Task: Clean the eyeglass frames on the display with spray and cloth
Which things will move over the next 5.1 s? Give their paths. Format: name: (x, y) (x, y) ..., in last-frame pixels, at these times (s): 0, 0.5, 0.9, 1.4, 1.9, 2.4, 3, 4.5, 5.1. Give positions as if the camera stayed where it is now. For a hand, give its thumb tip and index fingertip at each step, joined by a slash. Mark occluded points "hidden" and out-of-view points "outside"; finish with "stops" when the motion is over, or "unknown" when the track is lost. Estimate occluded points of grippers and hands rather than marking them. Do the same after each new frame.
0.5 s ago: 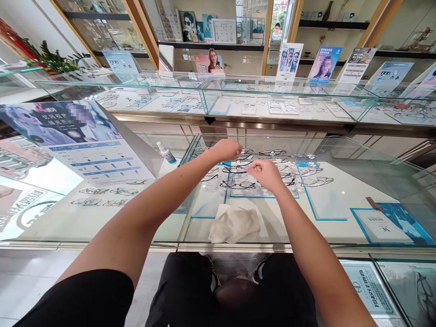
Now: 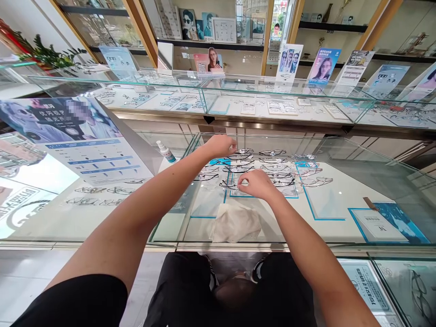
black-framed eyeglasses: (241, 153) (240, 153) (240, 153) (239, 147) (234, 152) (226, 159) (226, 159) (226, 159) hidden
round thin-rimmed eyeglasses: (236, 185) (237, 180) (237, 178) (247, 168) (240, 155) (238, 163) (238, 166) (222, 154) (238, 158)
left hand: (234, 150)/(232, 150) (233, 149)/(233, 148) (237, 150)/(237, 148) (238, 144)/(238, 145) (235, 157)/(235, 159) (236, 165)/(236, 166) (239, 169)/(237, 170) (225, 156)/(224, 159) (237, 167)/(240, 167)
right hand: (240, 185)/(239, 188) (241, 176)/(240, 181) (240, 171)/(241, 174) (255, 156)/(257, 168) (246, 158)/(246, 172) (239, 167)/(244, 170) (240, 170)/(245, 171) (256, 157)/(260, 160) (241, 168)/(243, 170)

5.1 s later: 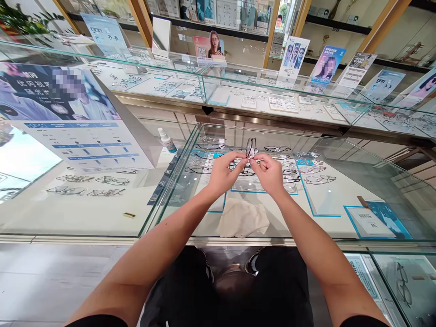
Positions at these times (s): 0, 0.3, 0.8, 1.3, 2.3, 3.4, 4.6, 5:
round thin-rimmed eyeglasses: (250, 152) (249, 150) (253, 149) (253, 142) (259, 152) (264, 156) (256, 157) (249, 164)
small spray bottle: (168, 142) (168, 142) (168, 142) (168, 142) (168, 142) (163, 143) (225, 162) (230, 163)
left hand: (249, 160)/(250, 160) (246, 158)/(246, 159) (241, 158)/(242, 159) (240, 154)/(241, 156) (250, 161)/(244, 160) (170, 140)/(149, 131) (227, 143)/(233, 164) (236, 149)/(236, 167)
right hand: (251, 161)/(252, 164) (260, 156)/(260, 158) (276, 148)/(274, 149) (269, 152)/(267, 154) (246, 164)/(242, 162) (255, 160)/(254, 164) (255, 159)/(253, 165) (248, 164)/(246, 170)

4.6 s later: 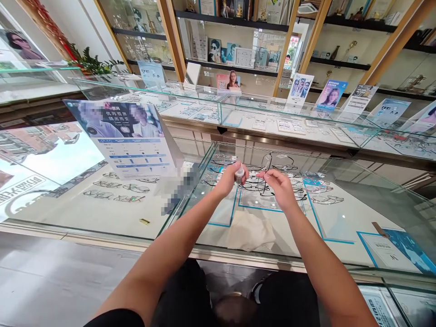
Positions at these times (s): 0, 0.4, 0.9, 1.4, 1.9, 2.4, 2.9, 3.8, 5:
round thin-rimmed eyeglasses: (266, 173) (259, 179) (273, 169) (276, 169) (277, 170) (276, 170) (276, 170) (280, 167) (273, 171)
small spray bottle: (240, 175) (243, 176) (249, 181) (200, 150) (183, 157) stops
beige cleaning cloth: (251, 233) (251, 233) (251, 233) (251, 233) (251, 233) (251, 233) (251, 233) (251, 233) (247, 176)
left hand: (241, 160)/(245, 178) (249, 165)/(247, 180) (254, 173)/(249, 187) (208, 147)/(207, 150) (189, 160)/(186, 154) (190, 161)/(177, 151) (197, 156)/(178, 142) (246, 222)/(241, 212) (244, 166)/(247, 165)
right hand: (264, 174)/(262, 179) (259, 179)/(256, 184) (273, 171)/(270, 175) (277, 170)/(275, 173) (279, 169)/(276, 173) (278, 169)/(275, 173) (278, 169)/(276, 173) (282, 166)/(280, 170) (276, 171)/(274, 176)

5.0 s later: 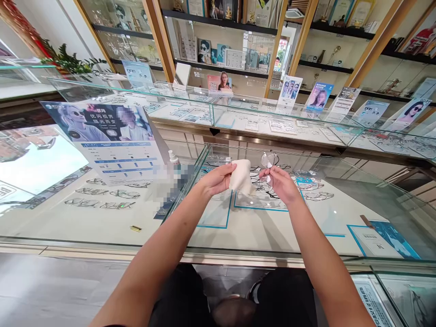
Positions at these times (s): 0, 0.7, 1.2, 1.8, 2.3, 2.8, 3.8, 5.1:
round thin-rimmed eyeglasses: (267, 171) (258, 179) (255, 182) (251, 184) stops
left hand: (238, 167)/(241, 165) (238, 175)/(243, 160) (248, 178)/(241, 173) (250, 173)/(241, 173) (254, 174)/(251, 172) (254, 174)/(251, 177) (252, 173)/(249, 180) (247, 169)/(248, 179)
right hand: (269, 171)/(268, 175) (260, 178)/(258, 183) (254, 182)/(254, 188) (252, 183)/(252, 189) (253, 182)/(249, 187) stops

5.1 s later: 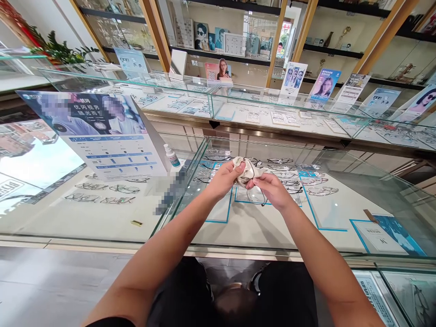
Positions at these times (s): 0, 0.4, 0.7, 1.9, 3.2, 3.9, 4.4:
round thin-rimmed eyeglasses: (252, 182) (250, 184) (253, 181) (251, 184) (264, 165) stops
beige cleaning cloth: (245, 171) (246, 170) (245, 171) (245, 171) (257, 182) stops
left hand: (247, 164)/(249, 175) (252, 168)/(248, 175) (256, 176)/(251, 173) (253, 168)/(247, 175) (259, 177)/(261, 186) (263, 182)/(263, 180) (265, 184)/(261, 181)
right hand: (252, 180)/(249, 186) (249, 183)/(246, 189) (254, 179)/(251, 186) (248, 183)/(246, 189) (268, 166)/(263, 172) (260, 168)/(254, 172) (263, 165)/(258, 169)

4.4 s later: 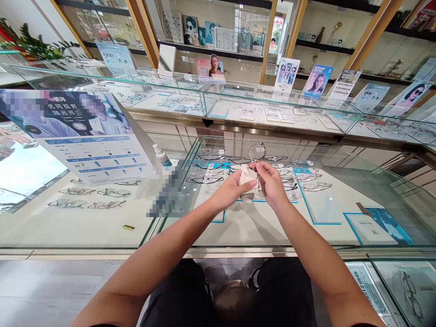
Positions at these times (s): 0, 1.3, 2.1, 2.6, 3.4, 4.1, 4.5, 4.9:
round thin-rimmed eyeglasses: (255, 163) (254, 164) (253, 165) (254, 165) (255, 163) (284, 151) (279, 154) (271, 158)
beige cleaning cloth: (248, 180) (246, 180) (242, 178) (243, 179) (246, 179) (235, 172) (245, 171) (254, 175)
left hand: (259, 182)/(255, 179) (257, 182)/(255, 179) (247, 166)/(251, 179) (250, 169)/(251, 178) (255, 177)/(256, 179) (237, 157)/(243, 173) (241, 167)/(243, 165) (260, 183)/(264, 184)
right hand: (256, 164)/(251, 168) (255, 166)/(250, 170) (251, 169)/(248, 170) (251, 170)/(249, 173) (255, 166)/(253, 167) (286, 153)/(283, 155) (280, 155)/(277, 158) (264, 162)/(263, 168)

